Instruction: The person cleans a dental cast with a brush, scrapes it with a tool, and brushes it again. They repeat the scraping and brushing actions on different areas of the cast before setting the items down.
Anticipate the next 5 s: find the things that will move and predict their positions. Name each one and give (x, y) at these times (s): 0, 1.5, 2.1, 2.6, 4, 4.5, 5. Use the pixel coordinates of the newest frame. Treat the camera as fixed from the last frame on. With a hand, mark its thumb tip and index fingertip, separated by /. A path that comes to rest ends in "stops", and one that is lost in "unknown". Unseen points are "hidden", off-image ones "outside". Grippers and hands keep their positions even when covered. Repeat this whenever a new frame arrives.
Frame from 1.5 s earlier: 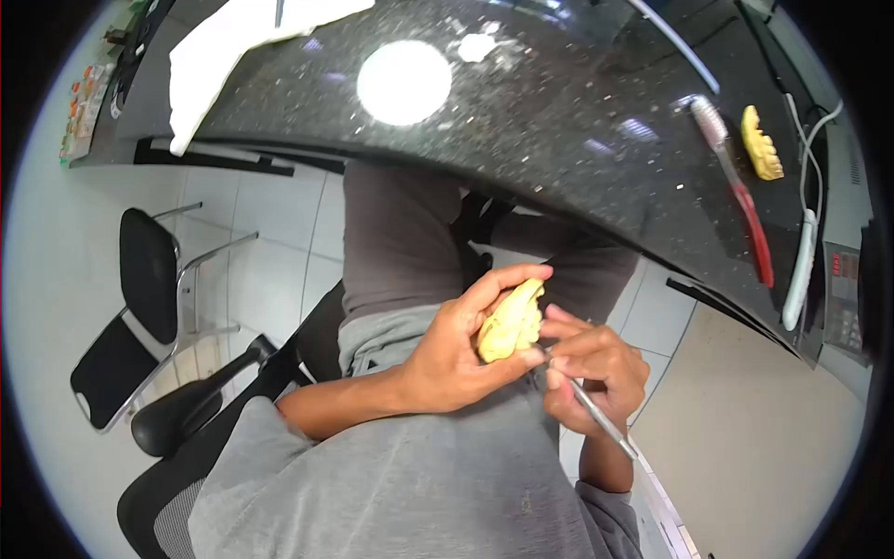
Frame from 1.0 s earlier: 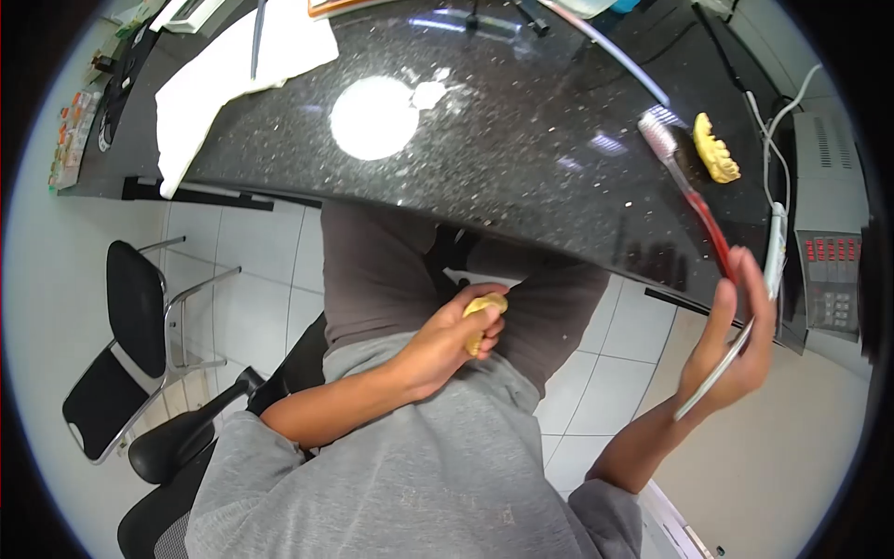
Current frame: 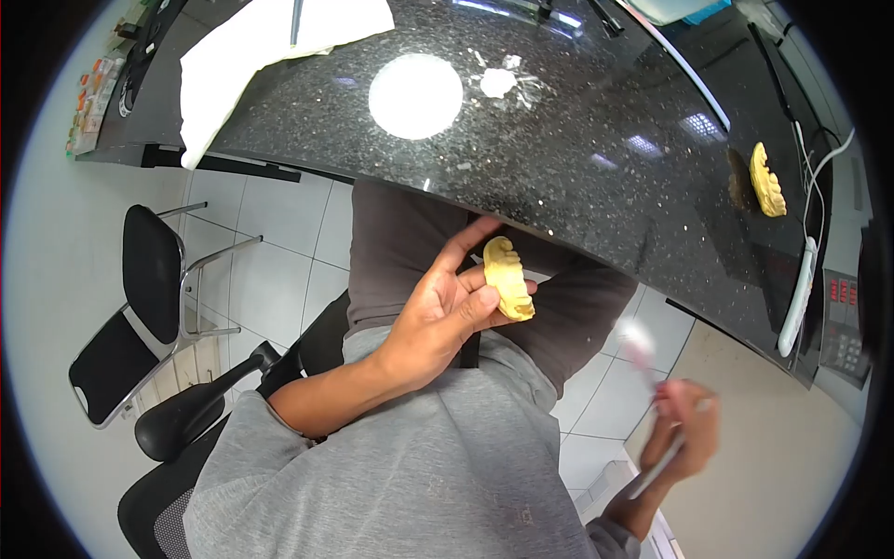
yellow dental cast: (507, 279) (538, 327) (529, 327) (527, 324) (533, 315) stops
red-handled toothbrush: (658, 384) (715, 215) stops
metal scraping knife: (661, 464) (608, 421) (601, 422) (596, 422) (603, 406) stops
left hand: (497, 290)/(502, 231) (518, 330)/(548, 273) (512, 335)/(531, 271) (512, 339)/(524, 268) (519, 315)/(539, 256) stops
right hand: (669, 391)/(670, 380) (558, 387)/(600, 389) (553, 390)/(596, 390) (546, 389)/(587, 392) (553, 380)/(587, 378) stops

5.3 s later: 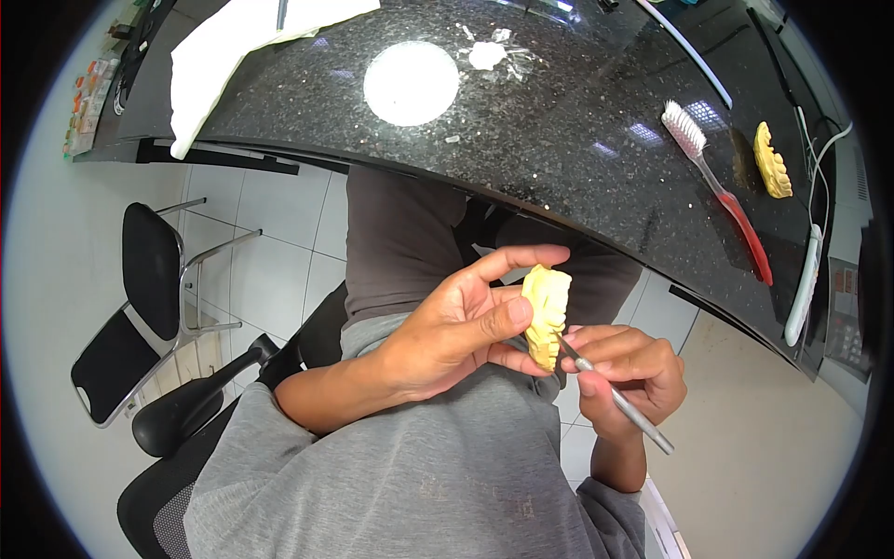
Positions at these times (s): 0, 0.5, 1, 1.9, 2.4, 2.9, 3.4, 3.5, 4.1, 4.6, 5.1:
yellow dental cast: (545, 314) (542, 318) (539, 317) (541, 337) (534, 334) (540, 341) (538, 316) (537, 316) (532, 317) (520, 315) (514, 310)
metal scraping knife: (615, 395) (611, 405) (607, 402) (613, 406) (611, 409) (624, 406) (616, 420) (615, 420) (618, 422) (610, 420) (605, 417)
left hand: (525, 298)/(555, 250) (519, 307)/(554, 253) (519, 297)/(551, 259) (515, 288)/(561, 295) (512, 288)/(553, 290) (519, 288)/(561, 303) (509, 288)/(560, 257) (509, 291)/(558, 256) (509, 294)/(552, 256) (493, 292)/(541, 258) (491, 282)/(536, 256)
right hand: (566, 370)/(604, 362) (557, 380)/(596, 373) (553, 370)/(589, 374) (563, 372)/(592, 376) (553, 373)/(592, 381) (565, 372)/(600, 381) (557, 380)/(601, 382) (554, 382)/(599, 385) (556, 382)/(595, 389) (546, 374)/(578, 382) (543, 377)/(571, 378)

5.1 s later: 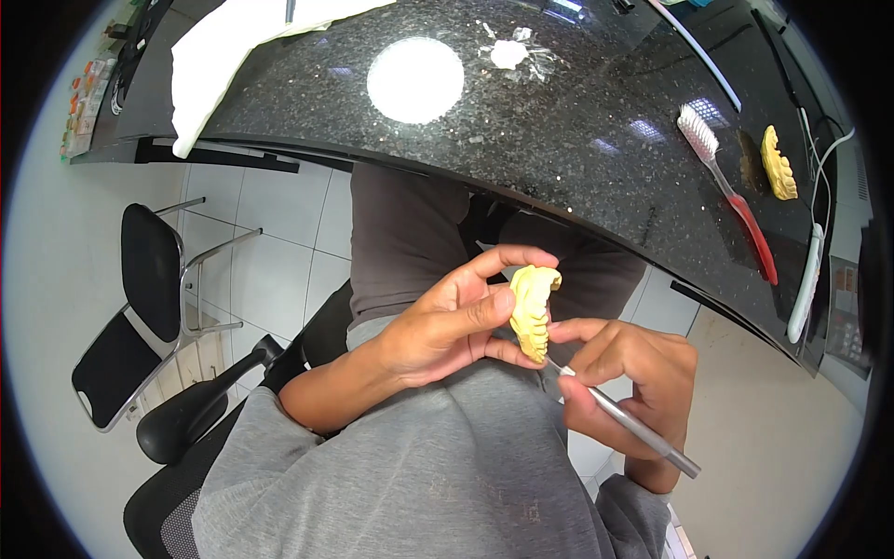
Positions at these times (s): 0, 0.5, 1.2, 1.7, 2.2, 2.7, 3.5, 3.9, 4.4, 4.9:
yellow dental cast: (531, 312) (521, 298) (522, 284) (523, 291) (531, 314) (538, 306) (523, 306) (524, 305) (529, 316) (535, 323)
red-handled toothbrush: (732, 196) (729, 197) (621, 350) (648, 358) (738, 225) (737, 207) stops
metal scraping knife: (622, 416) (769, 299) (673, 397) (682, 407) (762, 323) (752, 421) (643, 404) (641, 403) (646, 400) (651, 400)
left hand: (510, 284)/(550, 257) (498, 274)/(537, 235) (509, 289)/(540, 233) (503, 283)/(541, 243) (500, 291)/(558, 252) (510, 300)/(555, 238) (494, 307)/(535, 233) (495, 305)/(533, 233) (496, 307)/(550, 248) (507, 303)/(554, 252)
right hand: (560, 377)/(589, 379) (760, 241)/(772, 213) (639, 362)/(642, 335) (660, 371)/(665, 352) (755, 261)/(766, 250) (760, 489)/(785, 363) (601, 378)/(623, 370) (596, 378)/(618, 368) (592, 376)/(612, 376) (607, 380)/(624, 378)

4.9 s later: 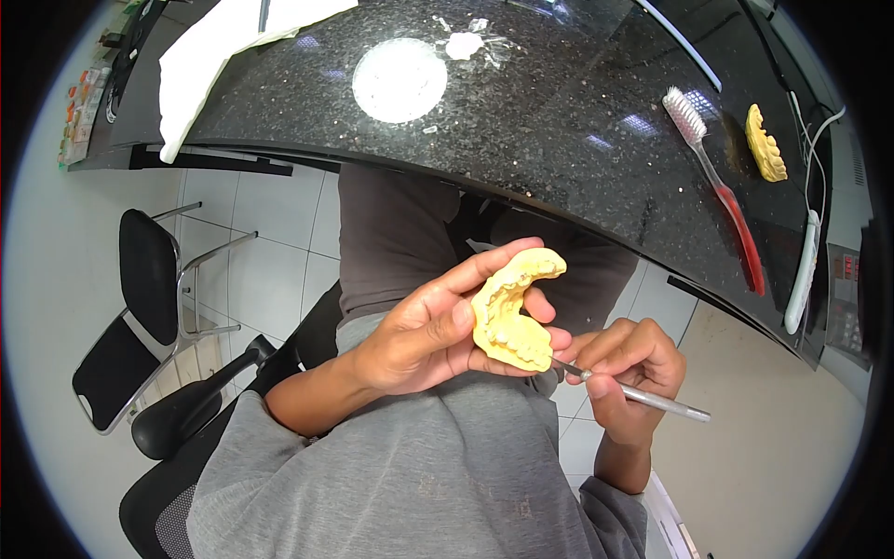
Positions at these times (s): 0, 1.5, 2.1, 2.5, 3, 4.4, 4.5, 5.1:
yellow dental cast: (506, 313) (505, 310) (503, 337) (482, 350) (477, 355) (473, 338) (474, 337) (472, 351)
metal scraping knife: (631, 393) (623, 390) (609, 383) (606, 398) (600, 405) (581, 398) (579, 399) (597, 400)
left hand: (470, 291)/(527, 242) (474, 299)/(525, 241) (464, 333)/(532, 265) (440, 332)/(528, 299) (435, 338)/(521, 306) (450, 287)/(519, 300) (452, 286)/(520, 299) (452, 313)/(524, 313)
right hand: (584, 372)/(602, 369) (582, 370)/(610, 346) (571, 348)/(605, 330) (557, 359)/(588, 354) (547, 359)/(574, 364) (538, 345)/(559, 351) (538, 346)/(558, 351) (547, 368)/(567, 363)

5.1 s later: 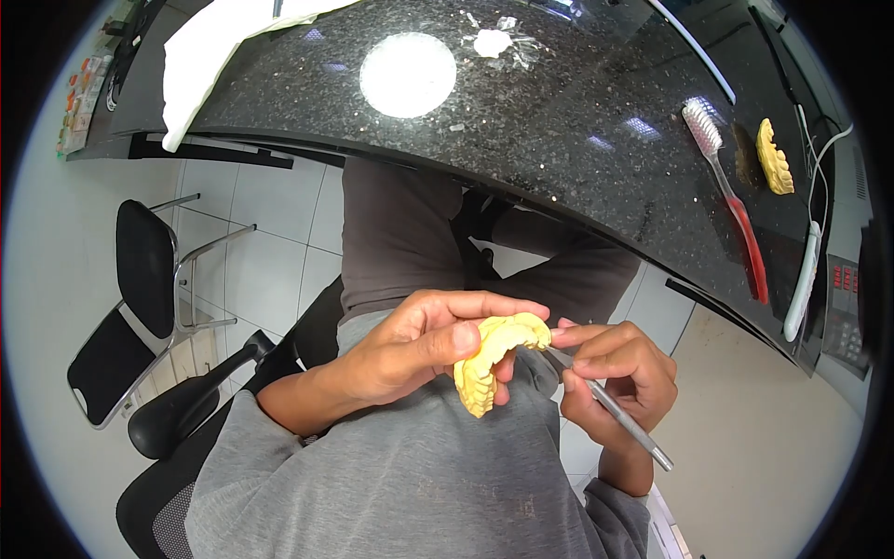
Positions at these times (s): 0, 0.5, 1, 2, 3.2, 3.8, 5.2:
yellow dental cast: (487, 354) (490, 353) (496, 354) (496, 328) (521, 349) (514, 355) (518, 337)
metal scraping knife: (608, 404) (607, 404) (609, 401) (629, 392) (614, 404) (597, 405) (589, 390)
left hand: (474, 317)/(536, 316) (476, 315)/(538, 316) (486, 334)/(539, 308) (470, 270)/(543, 294) (491, 299)/(550, 306) (480, 304)/(554, 314) (483, 288)/(549, 310)
right hand: (559, 371)/(580, 367) (556, 372)/(581, 369) (558, 366)/(580, 364) (586, 357)/(607, 347) (568, 369)/(598, 360) (555, 376)/(578, 372) (552, 354)/(573, 356)

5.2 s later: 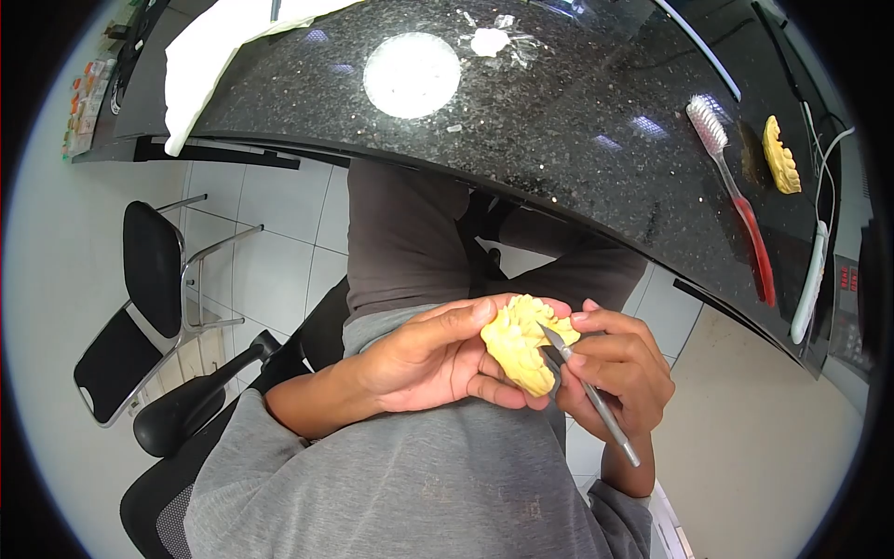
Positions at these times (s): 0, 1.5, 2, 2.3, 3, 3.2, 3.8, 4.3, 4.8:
yellow dental cast: (520, 340) (507, 343) (503, 357) (501, 360) (501, 365) (502, 365) (508, 358) (529, 323) (531, 316)
metal scraping knife: (591, 394) (606, 387) (611, 393) (615, 395) (619, 397) (619, 397) (615, 398) (615, 409) (610, 417)
left hand: (483, 290)/(552, 312) (476, 269)/(556, 314) (479, 275)/(555, 344) (479, 282)/(551, 350) (481, 289)/(544, 359) (482, 289)/(542, 361) (485, 288)/(546, 350) (486, 315)/(548, 265) (508, 350)/(548, 258)
right hand: (554, 357)/(575, 360) (550, 388)/(582, 358) (543, 393)/(569, 364) (549, 391)/(574, 366) (555, 395)/(578, 371) (554, 396)/(576, 372) (555, 390)/(573, 367) (581, 402)/(602, 379) (561, 390)/(590, 376)

